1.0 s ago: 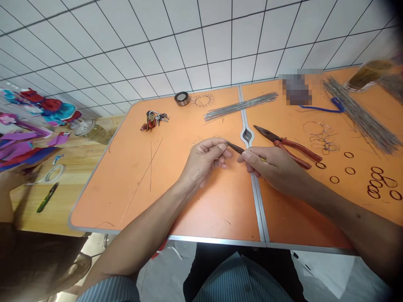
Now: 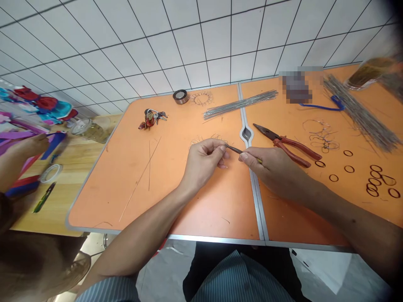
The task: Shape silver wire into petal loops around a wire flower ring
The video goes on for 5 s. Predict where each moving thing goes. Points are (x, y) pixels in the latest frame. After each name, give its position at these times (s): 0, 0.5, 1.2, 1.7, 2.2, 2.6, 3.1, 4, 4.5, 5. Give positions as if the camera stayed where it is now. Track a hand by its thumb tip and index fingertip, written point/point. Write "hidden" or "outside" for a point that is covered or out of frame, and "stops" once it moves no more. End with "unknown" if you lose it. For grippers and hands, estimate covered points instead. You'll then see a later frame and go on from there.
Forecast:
yellow-handled needle-nose pliers: (245, 154) (245, 155) (243, 154) (243, 154) (242, 156) (241, 155) (255, 166) (252, 168) stops
silver wire flower ring with petal loops: (209, 149) (209, 150) (209, 149) (209, 149) (212, 150) (210, 150) (214, 150) (203, 155) stops
left hand: (230, 146)/(228, 148) (231, 148)/(227, 151) (228, 145)/(225, 148) (227, 146)/(226, 149) (227, 149)/(225, 152) (228, 147)/(225, 151) (226, 144)/(219, 146) (190, 119)/(188, 123) (195, 130)/(191, 128) (200, 133)/(199, 136)
right hand: (243, 155)/(261, 167) (243, 156)/(257, 167) (240, 152)/(241, 168) (240, 153)/(243, 169) (241, 156)/(255, 169) (241, 155)/(252, 166) (253, 166)/(252, 170) (203, 137)/(204, 131) (220, 122)/(226, 122) (226, 137)/(230, 139)

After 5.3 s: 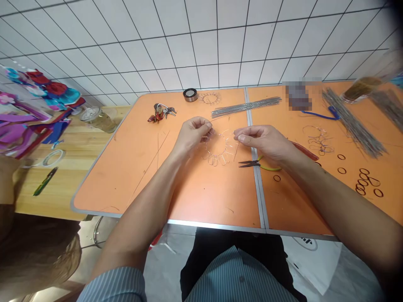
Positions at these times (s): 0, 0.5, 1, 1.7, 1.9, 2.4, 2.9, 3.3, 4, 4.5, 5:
silver wire flower ring with petal loops: (220, 148) (222, 149) (222, 147) (221, 148) (221, 148) (223, 147) (224, 146) (224, 145) (226, 144) (231, 153) (231, 153)
left hand: (213, 125)/(210, 129) (224, 129)/(219, 133) (223, 133)/(222, 132) (225, 133)/(220, 134) (224, 134)/(219, 135) (224, 134)/(220, 134) (221, 133)/(218, 134) (220, 131)/(216, 133) (223, 134)/(220, 135) (236, 140)/(230, 141) (237, 141)/(231, 142)
right hand: (234, 137)/(235, 139) (235, 136)/(238, 138) (237, 133)/(239, 136) (235, 135)/(238, 138) (235, 135)/(237, 138) (244, 125)/(246, 128) (238, 131)/(243, 137) (242, 130)/(243, 135) (249, 118)/(249, 124) (247, 116)/(248, 120) (241, 122)/(251, 125)

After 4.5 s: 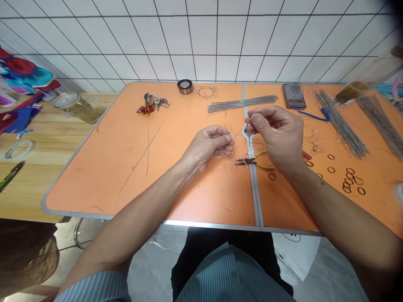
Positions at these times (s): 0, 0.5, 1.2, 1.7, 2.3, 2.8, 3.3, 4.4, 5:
silver wire flower ring with petal loops: (232, 150) (232, 150) (233, 156) (236, 160) (241, 168) (239, 173) (239, 171) (233, 163) (234, 162)
left hand: (234, 137)/(228, 138) (236, 138)/(229, 139) (240, 139)/(233, 144) (241, 142)/(238, 142) (242, 152)/(243, 147) (251, 149)/(242, 153) (246, 145)/(238, 148) (239, 133)/(229, 137) (237, 134)/(229, 136)
right hand: (249, 112)/(248, 117) (242, 118)/(252, 121) (245, 127)/(243, 127) (243, 123)/(246, 127) (239, 128)/(244, 128) (234, 132)/(240, 132) (233, 125)/(241, 128) (238, 145)/(237, 145) (235, 146)/(236, 146)

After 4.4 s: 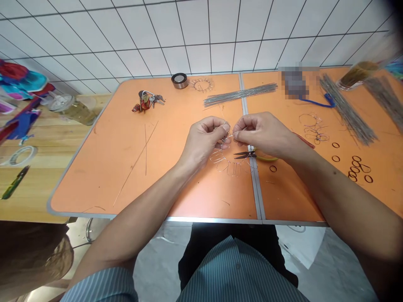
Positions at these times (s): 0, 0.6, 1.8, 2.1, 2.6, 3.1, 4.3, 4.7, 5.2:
yellow-handled needle-nose pliers: (254, 154) (254, 154) (257, 151) (257, 150) (269, 145) (288, 131) (256, 132) stops
silver wire flower ring with petal loops: (232, 156) (232, 156) (225, 141) (225, 141) (227, 145) (228, 145) (225, 150) stops
left hand: (236, 125)/(226, 129) (234, 126)/(226, 129) (221, 113)/(213, 118) (221, 111)/(212, 116) (225, 111)/(215, 117) (229, 114)/(220, 122) (236, 123)/(226, 129) stops

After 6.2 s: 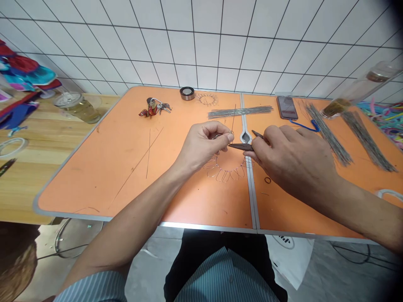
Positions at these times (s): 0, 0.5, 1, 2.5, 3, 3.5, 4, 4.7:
yellow-handled needle-nose pliers: (254, 148) (254, 147) (253, 148) (255, 148) (255, 147) (255, 148) (255, 148) (266, 141)
right hand: (256, 147)/(268, 154) (254, 146)/(268, 155) (258, 147)/(266, 156) (252, 151)/(269, 155) (252, 150)/(269, 155) (253, 149)/(269, 155) (252, 149)/(268, 156) (260, 143)/(272, 146)

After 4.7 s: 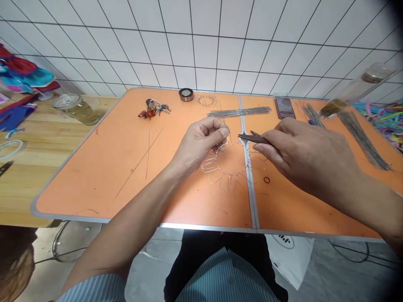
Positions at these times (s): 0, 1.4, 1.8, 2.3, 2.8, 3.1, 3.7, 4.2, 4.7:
yellow-handled needle-nose pliers: (264, 141) (256, 146) (257, 146) (257, 146) (258, 146) (258, 147) (258, 147) (263, 146) (299, 125)
silver wire flower ring with petal loops: (230, 164) (229, 164) (229, 164) (226, 164) (228, 165) (227, 166) (228, 164) (230, 157) (237, 155)
left hand: (237, 130)/(224, 135) (232, 132)/(226, 139) (238, 131)/(227, 139) (238, 132)/(227, 141) (237, 132)/(227, 141) (238, 133)/(227, 142) (242, 133)/(228, 142) (237, 126)/(224, 136) (234, 123)/(221, 130)
right hand: (259, 143)/(271, 146) (249, 148)/(272, 155) (251, 149)/(273, 155) (251, 148)/(272, 151) (250, 147)/(271, 156) (250, 147)/(271, 154) (251, 150)/(274, 157) (255, 148)/(272, 155) (294, 127)/(290, 133)

